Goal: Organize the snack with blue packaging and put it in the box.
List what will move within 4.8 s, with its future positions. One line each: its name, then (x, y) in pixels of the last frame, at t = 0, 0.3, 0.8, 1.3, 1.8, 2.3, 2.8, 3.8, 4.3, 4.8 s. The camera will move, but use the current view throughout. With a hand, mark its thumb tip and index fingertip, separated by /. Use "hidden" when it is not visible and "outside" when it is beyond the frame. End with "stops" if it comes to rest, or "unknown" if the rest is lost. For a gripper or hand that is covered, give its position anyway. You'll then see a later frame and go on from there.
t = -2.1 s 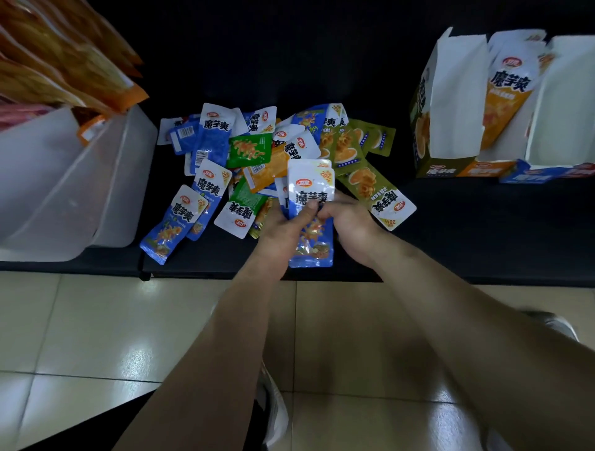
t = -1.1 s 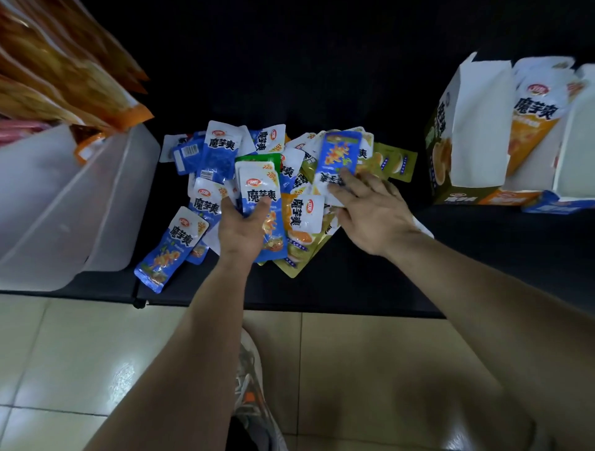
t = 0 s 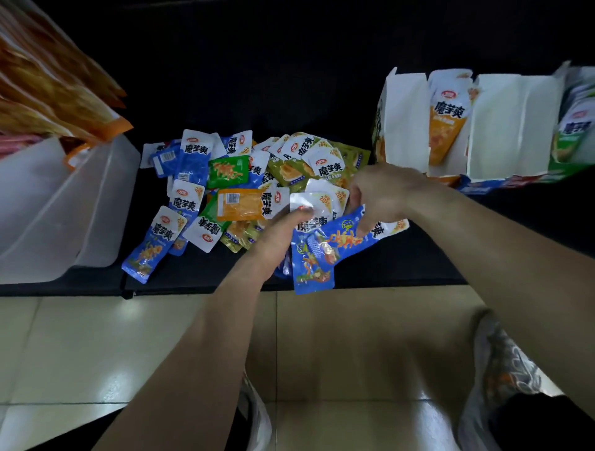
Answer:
stack of blue snack packets: (311, 242) (330, 245) (345, 242) (354, 231) (359, 227) (371, 217) (404, 206) (510, 198) (485, 116) (508, 121)
blue snack packet: (342, 236) (360, 230) (382, 214) (370, 237) (385, 223) (402, 222) (444, 205) hidden hidden hidden
left hand: (318, 212)/(316, 212) (344, 220)/(340, 213) (356, 209)/(357, 205) (348, 197)/(370, 207) (349, 220)/(362, 219) (373, 211)/(368, 210) (381, 186)/(386, 196) (533, 199)/(489, 176) (501, 113)/(474, 104) (514, 125)/(486, 98)
right hand: (354, 238)/(355, 207) (354, 216)/(374, 175) (381, 216)/(383, 195) (361, 244)/(364, 221) (375, 234)/(372, 209) (390, 232)/(385, 214) (426, 214)/(425, 196) (525, 201)/(502, 181) (564, 167)/(553, 164) (512, 191)/(508, 157)

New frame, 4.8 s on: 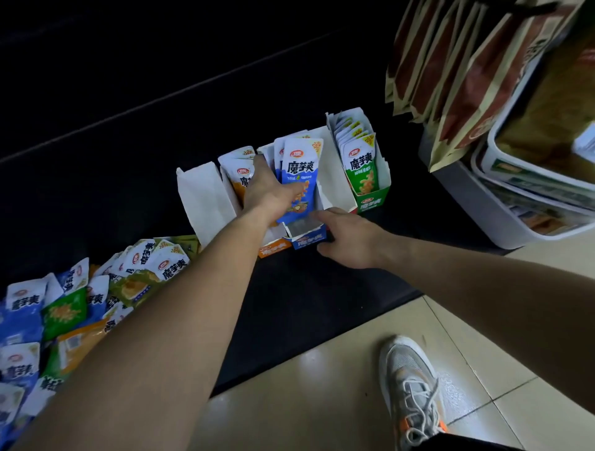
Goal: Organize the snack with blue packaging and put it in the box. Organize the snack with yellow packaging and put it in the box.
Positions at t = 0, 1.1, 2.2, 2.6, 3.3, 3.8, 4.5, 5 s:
stack of blue snack packets: (297, 179) (286, 191) stops
yellow snack packet: (183, 313) (183, 313) (169, 308) (178, 313) (198, 349) (166, 352) (156, 369) (183, 363)
yellow snack packet: hidden hidden hidden (139, 351) (134, 341) (127, 349) (186, 348) (203, 344)
yellow snack packet: hidden hidden hidden hidden hidden (149, 340) (131, 360) (153, 369)
orange snack packet with barcode: (88, 342) (88, 342) (85, 375) (59, 387) (145, 379) stops
left hand: (301, 183)/(272, 166) (214, 228)/(209, 201) (132, 385)/(120, 351) (130, 382)/(98, 357) (150, 370)/(115, 356) (136, 368)/(115, 374) (152, 381)/(157, 368) (156, 379)/(136, 371)
right hand: (318, 245)/(310, 210) (276, 246)/(268, 217) (189, 340)/(203, 289) (201, 317)/(213, 306) (210, 357)/(221, 338) (187, 355)/(190, 337) (179, 367)/(179, 352) (201, 356)/(200, 341)

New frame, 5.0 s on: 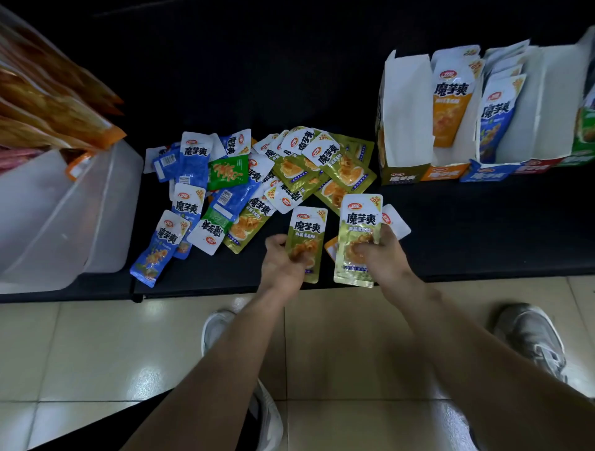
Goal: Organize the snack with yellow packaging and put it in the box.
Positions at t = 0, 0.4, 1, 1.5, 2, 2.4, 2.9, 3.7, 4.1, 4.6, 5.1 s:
yellow snack packet: (357, 244) (374, 236) (401, 231) (400, 232) (409, 232) (402, 230) (391, 234) (385, 231) (394, 229) stops
yellow snack packet: (305, 244) (363, 238) (393, 234) hidden hidden hidden hidden hidden hidden hidden hidden
yellow snack packet: (338, 163) (338, 163) (342, 167) (393, 235) (400, 240) (393, 238) (383, 241) (377, 238) hidden hidden hidden
yellow snack packet: (335, 194) (335, 194) (335, 194) (335, 194) (347, 205) (339, 190) (343, 211) (340, 207) (390, 229) (385, 229) hidden
yellow snack packet: hidden hidden hidden (307, 183) (307, 183) (307, 183) (307, 183) (307, 183) (307, 183) (325, 187) (345, 190)
left hand: (307, 252)/(290, 240) (347, 238)/(342, 239) (360, 170)/(324, 170) (390, 232)/(386, 229) (340, 215)/(342, 182) (334, 205)/(336, 170) (343, 217)/(332, 187) (342, 202)/(340, 204) (372, 197)/(364, 211) (335, 206)/(326, 192) (349, 205)/(341, 198)
right hand: (357, 247)/(358, 233) (360, 245)/(366, 227) (399, 234)/(404, 222) (394, 222)/(402, 218) (406, 227)/(413, 223) (398, 225)/(407, 220) (388, 227)/(396, 222) (384, 228)/(387, 217) (394, 211)/(397, 213) stops

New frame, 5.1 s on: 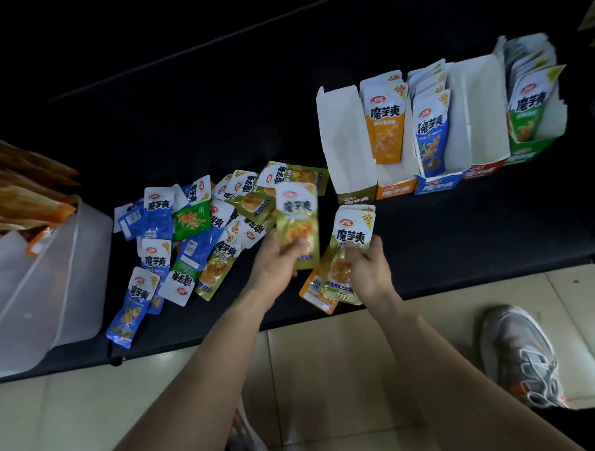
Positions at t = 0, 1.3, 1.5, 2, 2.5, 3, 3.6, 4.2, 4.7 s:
yellow snack packet: (349, 254) (363, 251) (358, 251) (346, 213) (359, 305) (294, 228) (264, 205) (296, 186) (290, 192)
yellow snack packet: (297, 225) (362, 250) (358, 252) hidden hidden hidden hidden hidden hidden
yellow snack packet: (296, 177) (301, 213) (301, 216) (345, 253) hidden hidden hidden hidden hidden
left hand: (305, 238)/(298, 231) (309, 219)/(283, 218) (297, 225)/(283, 216) (351, 217)/(320, 210) (267, 266)/(388, 232) unknown
right hand: (351, 240)/(354, 237) (358, 239)/(368, 234) (355, 239)/(362, 233) (312, 173)/(333, 168) unknown

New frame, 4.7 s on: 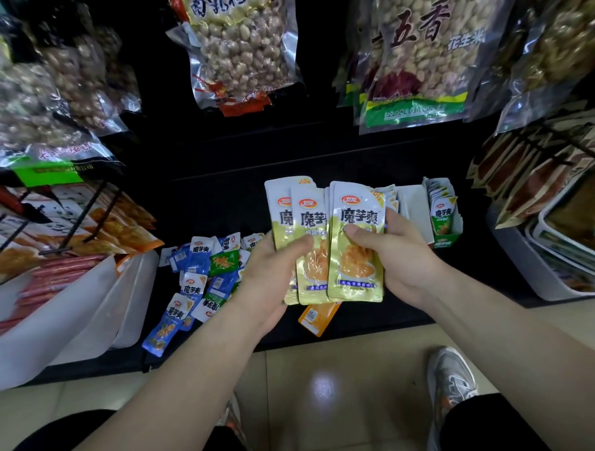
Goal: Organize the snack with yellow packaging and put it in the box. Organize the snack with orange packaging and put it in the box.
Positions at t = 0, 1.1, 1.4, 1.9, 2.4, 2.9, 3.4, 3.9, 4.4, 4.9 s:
yellow snack packet: (321, 242) (331, 247) (331, 260) (324, 239) (343, 214) (336, 216) stops
yellow snack packet: (356, 242) (343, 247) (336, 261) hidden hidden hidden hidden hidden hidden hidden
orange snack packet with barcode: (319, 316) (319, 316) (319, 316) (319, 316) (319, 316) (319, 316) (319, 316) (318, 322) (313, 315) (293, 311)
green snack packet: (208, 305) (208, 305) (208, 305) (208, 305) (208, 305) (208, 305) (208, 305) (208, 305) (236, 303) (329, 276)
yellow snack packet: (237, 300) (237, 300) (237, 300) hidden hidden hidden hidden hidden (260, 295) (321, 322)
left hand: (311, 239)/(313, 231) (302, 221)/(328, 237) (337, 264)/(326, 247) (332, 245)/(318, 230) (351, 218)/(337, 205) (335, 218)/(323, 191) (306, 236)/(295, 223) (265, 303)/(257, 296) (261, 325)/(251, 305) (245, 298)/(228, 276)
right hand: (346, 231)/(347, 215) (344, 236)/(342, 223) (343, 251)/(333, 242) (367, 274)/(364, 265) (349, 265)/(342, 245) (347, 266)/(342, 249) (338, 270)/(334, 261) (307, 323)/(313, 282) (303, 318)/(320, 274) (286, 306)/(287, 298)

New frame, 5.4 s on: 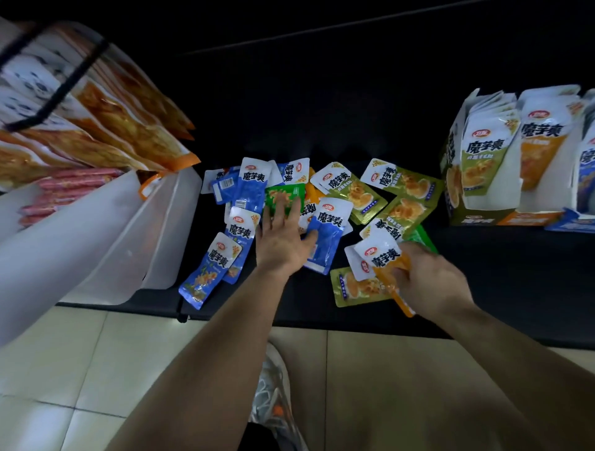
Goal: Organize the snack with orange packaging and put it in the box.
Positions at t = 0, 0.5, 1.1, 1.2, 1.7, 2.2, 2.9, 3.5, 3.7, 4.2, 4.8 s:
orange snack packet with barcode: (390, 270) (371, 258) (383, 276) (385, 271) (387, 274) (377, 271) (355, 284) (396, 272) (397, 269) (375, 274) (342, 272)
orange snack packet: hidden (271, 223) (278, 231) (279, 235) (296, 271) (312, 304) (389, 292) (419, 280) (417, 276) (392, 287) (364, 289)
orange snack packet: (313, 197) (313, 197) (313, 197) (313, 197) (313, 197) (313, 197) (313, 197) (311, 207) (304, 215) (287, 248) (275, 293)
green snack packet: (284, 197) (303, 243) (347, 258) (347, 258) (347, 258) (347, 258) (347, 258) (347, 258) (347, 258) (347, 258) hidden
left hand: (316, 229)/(297, 198) (302, 259)/(294, 225) (314, 258)/(296, 225) (308, 269)/(292, 238) (300, 308)/(263, 289) (308, 270)/(308, 259) (347, 256)/(356, 249) (318, 214)/(277, 227) (321, 228)/(274, 230) (299, 262)/(248, 265) (266, 271)/(251, 259)
right hand: (395, 265)/(397, 248) (373, 253)/(376, 238) (385, 271)/(381, 255) (389, 265)/(390, 246) (386, 277)/(394, 273) (385, 285)/(391, 284) (379, 289)/(397, 257) (403, 268)/(409, 257) (403, 267)/(410, 257) (377, 279)/(385, 271) (352, 287)/(355, 276)

